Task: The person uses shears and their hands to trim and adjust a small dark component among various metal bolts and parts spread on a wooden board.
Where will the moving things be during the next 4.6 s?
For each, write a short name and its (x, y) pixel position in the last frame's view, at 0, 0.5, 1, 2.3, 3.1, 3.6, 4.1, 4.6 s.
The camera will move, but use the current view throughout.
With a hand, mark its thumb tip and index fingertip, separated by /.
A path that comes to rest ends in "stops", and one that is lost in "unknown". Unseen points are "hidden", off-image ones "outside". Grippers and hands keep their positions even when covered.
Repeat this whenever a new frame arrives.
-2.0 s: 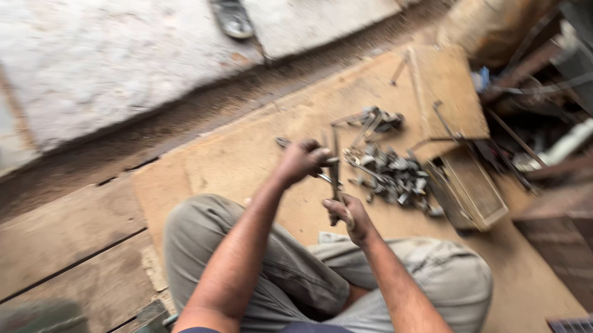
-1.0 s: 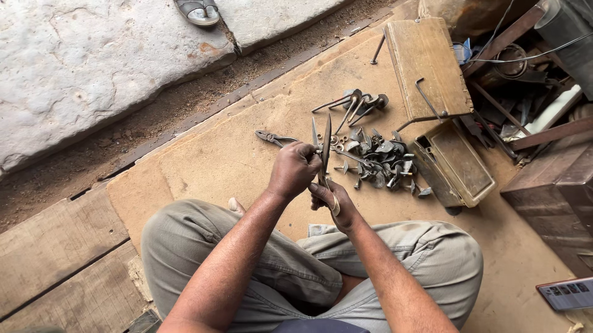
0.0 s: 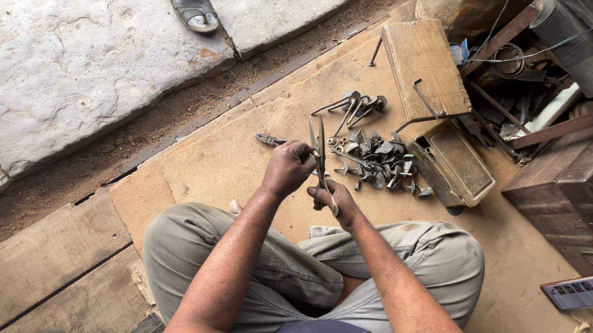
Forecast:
large metal shears: (321, 168) (319, 166) (318, 164) (316, 174) (418, 131) (385, 140) (331, 159) (325, 161)
small dark rubber washer: (315, 153) (310, 148) (311, 150) hidden hidden (344, 154) (305, 143) (300, 138)
left hand: (313, 155)/(312, 156) (310, 154)/(309, 151) (312, 152)/(310, 150) (280, 154)/(278, 153) (333, 173)/(338, 163) (342, 161)/(336, 161) (301, 141)/(305, 144) (294, 133)/(299, 143)
right hand: (309, 190)/(314, 194) (313, 190)/(319, 196) (307, 191)/(317, 197) (309, 186)/(308, 196) (395, 149)/(399, 160) (367, 159)/(371, 166) (321, 178)/(325, 186) (318, 179)/(318, 187)

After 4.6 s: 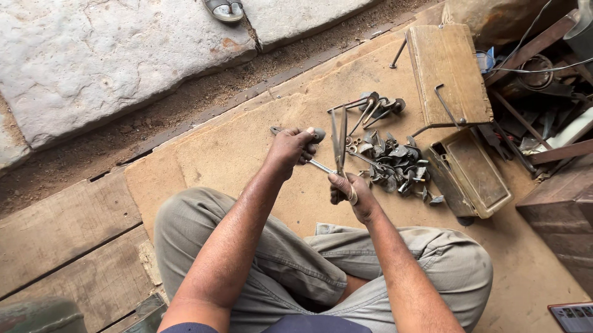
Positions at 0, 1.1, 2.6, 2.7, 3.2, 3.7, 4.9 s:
large metal shears: (340, 159) (330, 165) (329, 168) (327, 167) (330, 161) stops
small dark rubber washer: (317, 135) (323, 146) (321, 148) (319, 146) (325, 140) (322, 146) (321, 142)
left hand: (312, 130)/(316, 140) (322, 137)/(322, 146) (321, 143)/(319, 147) (320, 143)/(315, 147) (322, 135)/(321, 139) stops
right hand: (332, 176)/(331, 185) (327, 178)/(325, 195) (323, 189)/(329, 198) (321, 192)/(328, 198) (322, 177)/(323, 185) (325, 179)/(319, 192) (320, 180)/(319, 188)

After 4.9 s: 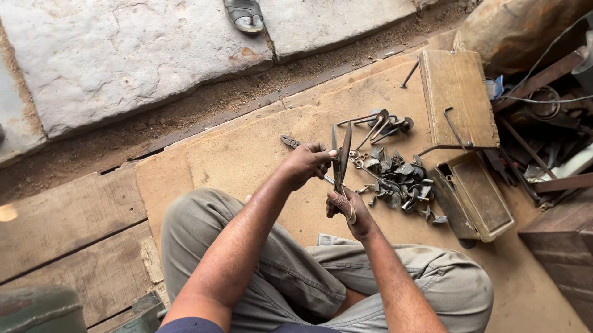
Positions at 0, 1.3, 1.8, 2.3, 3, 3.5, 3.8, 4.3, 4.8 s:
left hand: (336, 153)/(330, 158) (339, 159)/(333, 159) (339, 168)/(338, 161) (336, 161)/(331, 153) (337, 167)/(337, 161) (332, 160)/(333, 155) (336, 162)/(331, 157) (333, 169)/(332, 168) (331, 165)/(332, 162)

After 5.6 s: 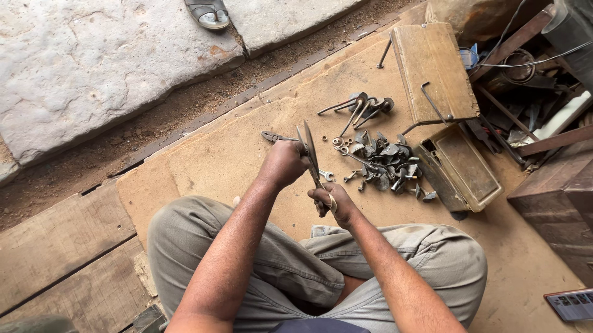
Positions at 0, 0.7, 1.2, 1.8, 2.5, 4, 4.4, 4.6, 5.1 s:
large metal shears: (314, 166) (366, 147) (420, 131) (425, 132) (324, 165) (315, 165) stops
small dark rubber washer: (306, 151) hidden hidden hidden (299, 140) (307, 143) (307, 149) stops
left hand: (308, 160)/(306, 160) (307, 172)/(303, 165) (352, 169)/(340, 169) (356, 151)/(365, 138) (294, 140)/(293, 128) (302, 142)/(304, 140) (303, 149)/(301, 148) (299, 147)/(300, 146) (301, 152)/(298, 150)
right hand: (309, 191)/(317, 200) (352, 161)/(353, 171) (397, 146)/(398, 159) (404, 144)/(401, 156) (318, 185)/(320, 192) (309, 190)/(314, 196) stops

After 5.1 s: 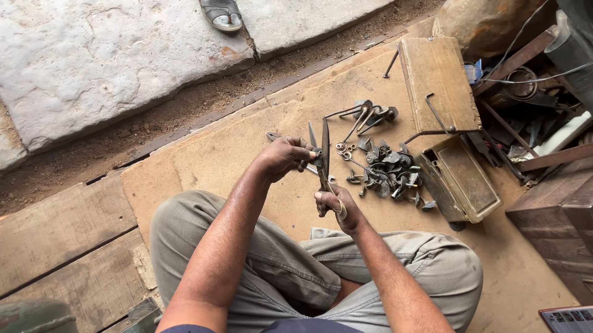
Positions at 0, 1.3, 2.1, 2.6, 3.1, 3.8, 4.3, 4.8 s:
left hand: (312, 154)/(309, 152) (316, 148)/(311, 155) (318, 145)/(317, 149) (316, 147)/(312, 152) (310, 142)/(306, 147) (319, 149)/(323, 155) (315, 147)/(313, 156) (315, 151)/(315, 158)

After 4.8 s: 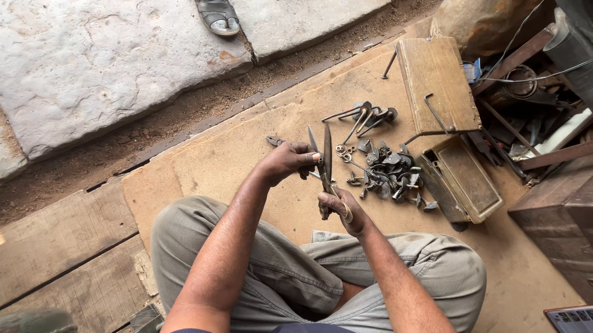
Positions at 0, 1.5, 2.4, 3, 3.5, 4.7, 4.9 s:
large metal shears: (326, 176) (328, 175) (323, 176) (317, 179) (417, 157) (443, 149) (457, 146)
small dark rubber washer: (320, 160) (321, 158) (318, 159) (320, 186) (322, 205) hidden hidden
left hand: (319, 156)/(318, 162) (326, 166)/(322, 164) (317, 165)/(320, 163) (296, 164)/(294, 163) (336, 190)/(330, 187) (374, 189)/(373, 184) (387, 189)/(390, 183)
right hand: (322, 195)/(324, 204) (320, 194)/(326, 203) (315, 197)/(322, 208) (310, 200)/(317, 210) (398, 165)/(401, 180) (422, 160)/(423, 173) (432, 159)/(433, 172)

